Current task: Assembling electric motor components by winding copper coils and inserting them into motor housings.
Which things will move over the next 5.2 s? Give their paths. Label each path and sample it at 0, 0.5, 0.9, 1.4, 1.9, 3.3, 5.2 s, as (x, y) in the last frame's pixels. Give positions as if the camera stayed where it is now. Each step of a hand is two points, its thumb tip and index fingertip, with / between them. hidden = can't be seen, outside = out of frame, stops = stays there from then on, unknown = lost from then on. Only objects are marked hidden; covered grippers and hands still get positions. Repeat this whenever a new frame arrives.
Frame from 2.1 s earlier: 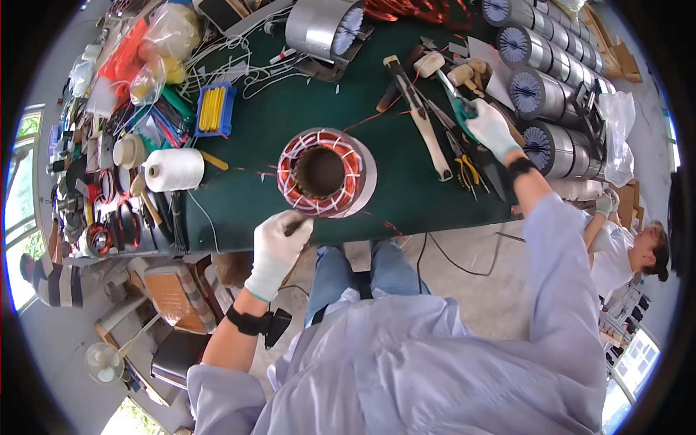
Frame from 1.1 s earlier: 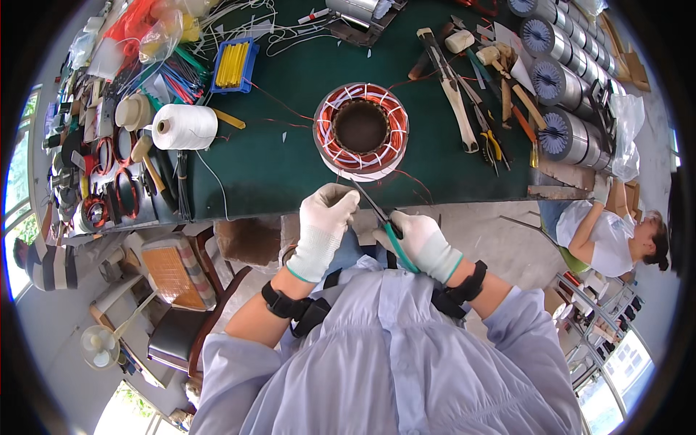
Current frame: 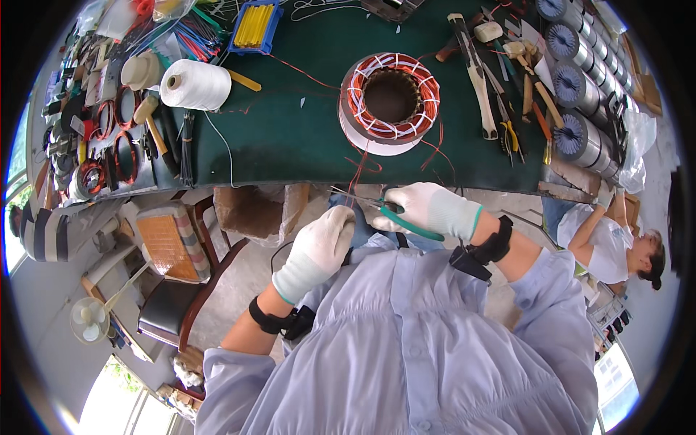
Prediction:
green-handled scissors: (386, 210) (387, 218) (385, 224) (382, 218) (473, 176) (490, 103) (490, 103)
left hand: (349, 227)/(349, 221) (350, 229)/(349, 225) (349, 229)/(350, 225) (349, 230)/(350, 225) (321, 236)/(321, 231) unknown
right hand: (375, 226)/(402, 217) (380, 233)/(403, 222) (380, 241)/(400, 227) (377, 234)/(398, 225) (468, 205)/(458, 184) (504, 244)/(499, 242) (367, 53)/(365, 52)

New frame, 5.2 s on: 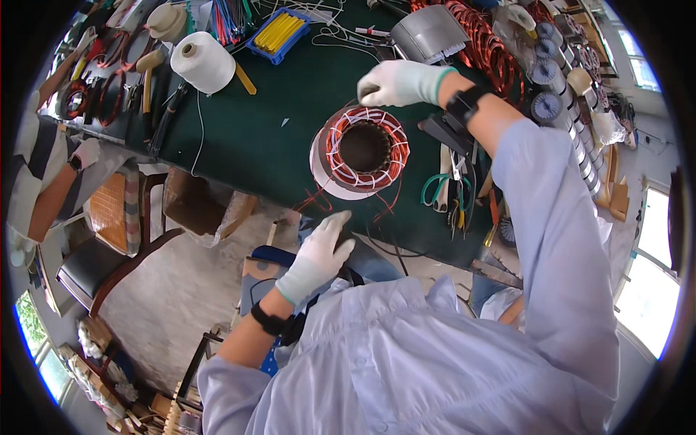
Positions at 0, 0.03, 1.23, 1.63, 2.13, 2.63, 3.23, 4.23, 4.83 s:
left hand: (346, 245)/(346, 223) (351, 238)/(349, 215) (343, 209)/(346, 211) (349, 205)/(359, 214) (355, 214)/(365, 221) (347, 230)/(355, 245) (351, 227)/(359, 246) (348, 224)/(352, 239) (340, 217)/(339, 234)
right hand: (361, 101)/(359, 99) (368, 100)/(364, 99) (411, 209)/(405, 213) (397, 243)/(398, 239) (370, 254)/(360, 251) (345, 213)/(331, 216) (348, 205)/(339, 213) (378, 203)/(358, 200) (370, 198)/(352, 197)

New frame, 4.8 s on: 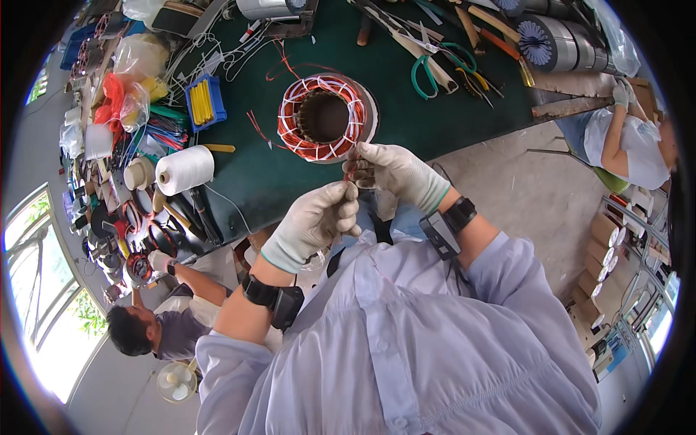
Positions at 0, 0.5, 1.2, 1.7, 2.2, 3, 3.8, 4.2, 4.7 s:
green-handled scissors: (435, 54) (435, 54) (435, 54) (435, 54) (435, 54) (435, 54) (435, 54) (437, 58) (432, 122)
left hand: (342, 183)/(355, 196) (344, 163)/(341, 128) (353, 149)/(341, 131) (358, 180)/(346, 175) (340, 165)/(338, 178) (335, 168)/(327, 167) (325, 173)/(325, 168) stops
right hand: (361, 143)/(349, 155) (352, 157)/(351, 172) (358, 160)/(363, 163) (357, 157)/(350, 159) (360, 143)/(358, 151) (365, 144)/(359, 145) (392, 123)/(393, 126) (435, 79)/(451, 52) (432, 147)/(443, 125)

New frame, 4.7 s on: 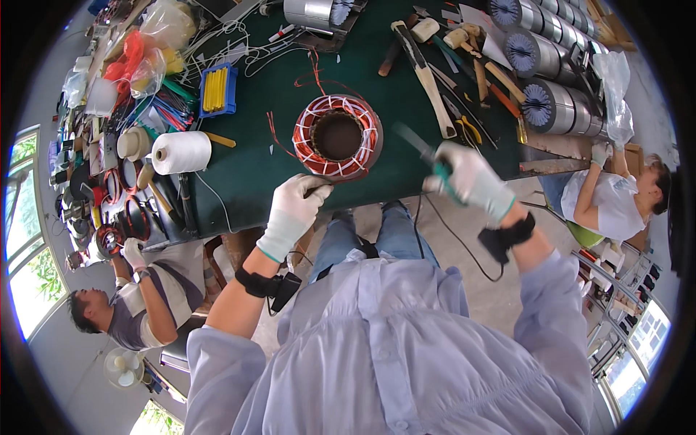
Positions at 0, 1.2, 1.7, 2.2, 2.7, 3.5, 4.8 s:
copper-wound motor stator: (337, 137) (337, 137) (340, 140) (350, 140) (354, 140) (365, 117) (382, 117)
green-handled scissors: (435, 161) (463, 116) (440, 91) (440, 91) (440, 91) hidden hidden
left hand: (327, 189)/(328, 184) (241, 222)/(251, 222) (92, 148)/(94, 143) (91, 46)/(88, 39) (272, 136)/(275, 109) (336, 122)/(323, 115) (335, 129)/(326, 116)
right hand: (430, 183)/(442, 166) (443, 125)/(460, 121) (353, 139)/(342, 114) (359, 142)/(350, 122) (369, 135)/(352, 117) (413, 103)/(401, 108) (394, 95)/(381, 103)

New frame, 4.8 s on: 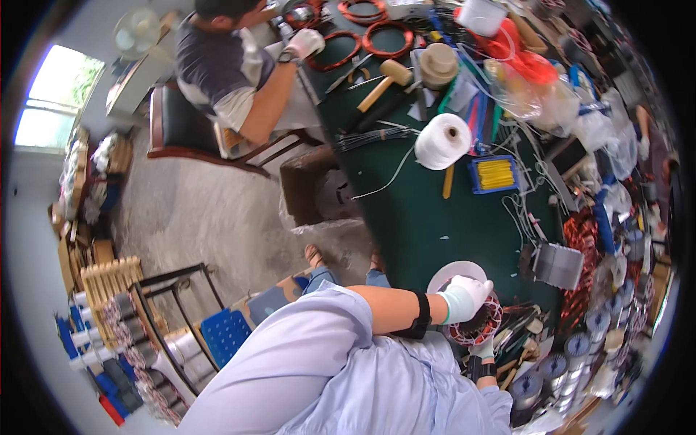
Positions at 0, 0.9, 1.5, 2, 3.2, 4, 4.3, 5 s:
copper-wound motor stator: (472, 315) (403, 279) (193, 230) (128, 215) (93, 133) (109, 90) stops
left hand: (471, 303)/(478, 290) (381, 260)/(383, 248) (179, 236)/(181, 233) (126, 230)/(128, 227) (92, 138)/(92, 139) (107, 88)/(107, 87) (107, 88)/(109, 86) (126, 73)/(128, 75)
right hand: (485, 312)/(476, 301) (445, 291)/(430, 283) (196, 211)/(197, 217) (120, 195)/(124, 200) (94, 124)/(95, 127) (113, 87)/(116, 88) (109, 94)/(112, 94) (109, 82)/(110, 82)

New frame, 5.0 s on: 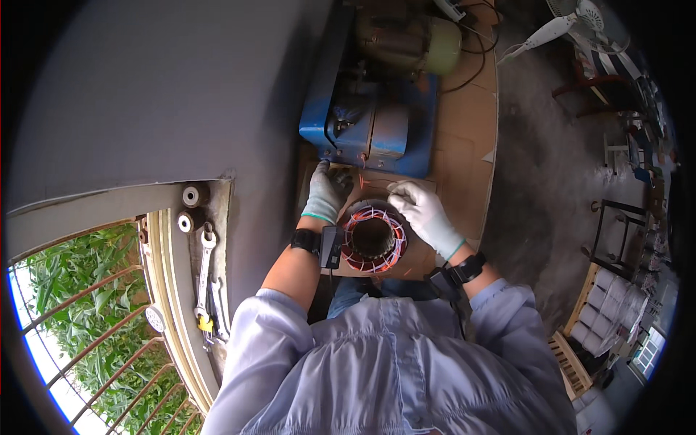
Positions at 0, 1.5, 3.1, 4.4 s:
left hand: (321, 161)/(337, 161) (409, 199)/(408, 197) (390, 173)/(388, 163) (392, 178)/(393, 172)
right hand: (395, 198)/(393, 194) (453, 238)/(444, 224) (392, 193)/(390, 187) (398, 201)/(399, 201)

